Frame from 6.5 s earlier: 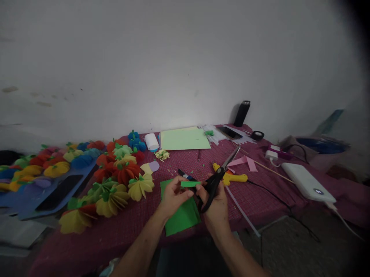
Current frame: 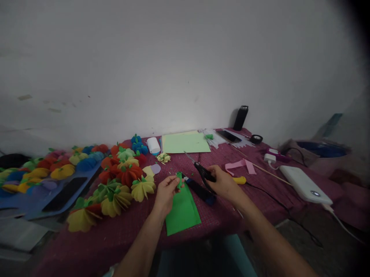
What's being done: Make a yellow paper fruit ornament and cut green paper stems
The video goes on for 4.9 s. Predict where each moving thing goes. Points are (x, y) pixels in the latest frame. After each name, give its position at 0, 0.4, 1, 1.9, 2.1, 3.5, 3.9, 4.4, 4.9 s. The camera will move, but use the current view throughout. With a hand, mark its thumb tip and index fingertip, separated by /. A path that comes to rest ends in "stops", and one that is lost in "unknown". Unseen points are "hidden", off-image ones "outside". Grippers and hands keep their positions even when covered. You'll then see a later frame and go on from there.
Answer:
black-handled scissors: (201, 169) (190, 165) stops
small green paper strip: (180, 181) (179, 180) (185, 183) (194, 189) (194, 189) (192, 187) (191, 187) (193, 188) (194, 188)
left hand: (181, 179)/(179, 180) (181, 178)/(180, 180) (186, 181)/(185, 182) (195, 188)/(195, 190) (196, 189)/(196, 189) (192, 186)/(194, 187) (192, 188)/(193, 187) (194, 189)/(195, 189) (196, 191)/(197, 193)
right hand: (205, 178)/(207, 171) (194, 169)/(194, 165) (195, 183)/(191, 178) (197, 183)/(195, 186) (197, 182)/(195, 185) (194, 184)/(192, 183) (193, 184)/(193, 182) (194, 186)/(194, 185) (195, 184)/(195, 186)

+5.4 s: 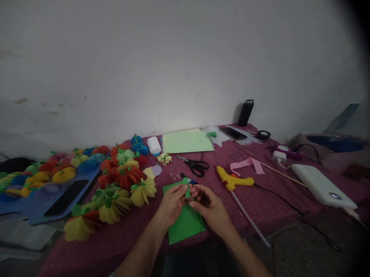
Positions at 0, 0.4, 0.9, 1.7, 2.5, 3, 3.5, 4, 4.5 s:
small green paper strip: (187, 189) (188, 189) (190, 189) (195, 189) (196, 190) (197, 191) (197, 192) (198, 193) (199, 199)
left hand: (189, 186)/(193, 188) (190, 186)/(193, 188) (191, 187)/(195, 190) (194, 194)/(199, 188) (194, 195)/(199, 189) (196, 196)/(200, 191) (197, 197)/(202, 194) (198, 197)/(203, 197) (197, 195)/(200, 199)
right hand: (191, 201)/(193, 186) (189, 200)/(191, 185) (190, 199)/(191, 187) (200, 195)/(197, 189) (201, 195)/(200, 192) (202, 195)/(199, 193) (202, 194)/(200, 193) (201, 193)/(203, 187) (204, 189)/(208, 182)

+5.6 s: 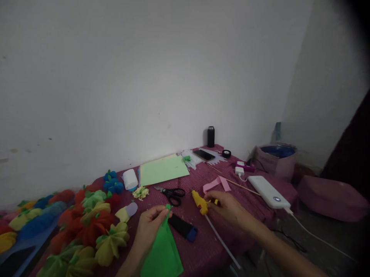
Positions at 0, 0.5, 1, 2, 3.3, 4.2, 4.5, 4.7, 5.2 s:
small green paper strip: (168, 210) (156, 203) (155, 202) (180, 216) (177, 218) (175, 215) (174, 214) (175, 215) (175, 219)
thin wooden stick: (240, 185) (240, 185) (240, 185) (240, 185) hidden (224, 182) (241, 219) hidden hidden
yellow hot glue gun: (204, 203) (205, 201) (209, 193) stops
left hand: (169, 210)/(170, 214) (156, 199)/(158, 200) (155, 197)/(157, 198) (179, 214)/(183, 214) (179, 211)/(177, 218) (177, 208)/(175, 216) stops
right hand: (209, 206)/(205, 206) (215, 201)/(207, 200) (216, 194)/(211, 193) (181, 207)/(184, 211) unknown

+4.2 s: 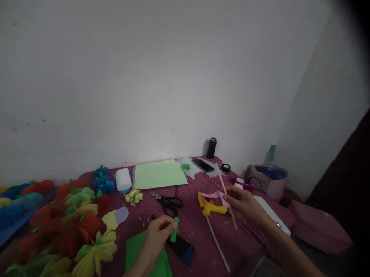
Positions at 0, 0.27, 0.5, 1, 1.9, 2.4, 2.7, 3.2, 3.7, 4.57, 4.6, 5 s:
small green paper strip: (175, 229) (173, 228) (175, 229) (175, 233) (177, 237) (176, 237) (177, 238) (176, 238) (177, 238) stops
thin wooden stick: (227, 198) (249, 243) hidden hidden (209, 241) (209, 236) (209, 237) (206, 234) (208, 233) stops
left hand: (178, 221)/(174, 229) (177, 221)/(173, 226) (178, 223)/(175, 229) (178, 224)/(175, 229) (181, 229)/(179, 231) (181, 229)/(179, 228) (181, 229)/(181, 230) (180, 228)/(179, 227) (180, 229)/(180, 230) (180, 227)/(181, 233) (180, 228)/(181, 233) (181, 231)/(181, 234)
right hand: (224, 194)/(223, 196) (225, 243)/(217, 242) unknown

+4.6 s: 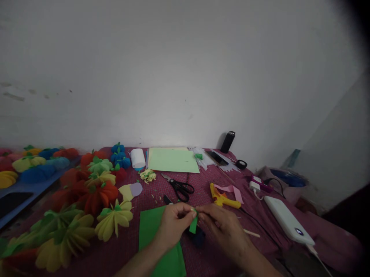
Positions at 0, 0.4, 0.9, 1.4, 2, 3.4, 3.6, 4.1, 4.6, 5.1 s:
small green paper strip: (194, 221) (194, 222) (194, 223) (193, 224) (196, 227) (198, 227) (198, 226) stops
thin wooden stick: (224, 223) (226, 223) (225, 223) (222, 224) (224, 223) (227, 231) (227, 230) (226, 226) (228, 224) (230, 224)
left hand: (196, 212)/(196, 217) (197, 215)/(196, 218) (195, 217)/(194, 222) (194, 218)/(193, 223) (197, 212)/(193, 224) (197, 221)/(199, 221) (198, 222)/(199, 221) (197, 223)/(192, 212) (196, 218)/(190, 203) (196, 220)/(190, 204)
right hand: (202, 216)/(195, 214) (201, 214)/(195, 215) (200, 216)/(194, 218) (199, 217)/(193, 219) (201, 219)/(194, 220) (202, 221)/(203, 234) (202, 220)/(202, 230) (202, 221)/(199, 224) (203, 221)/(197, 220) (202, 220)/(198, 224)

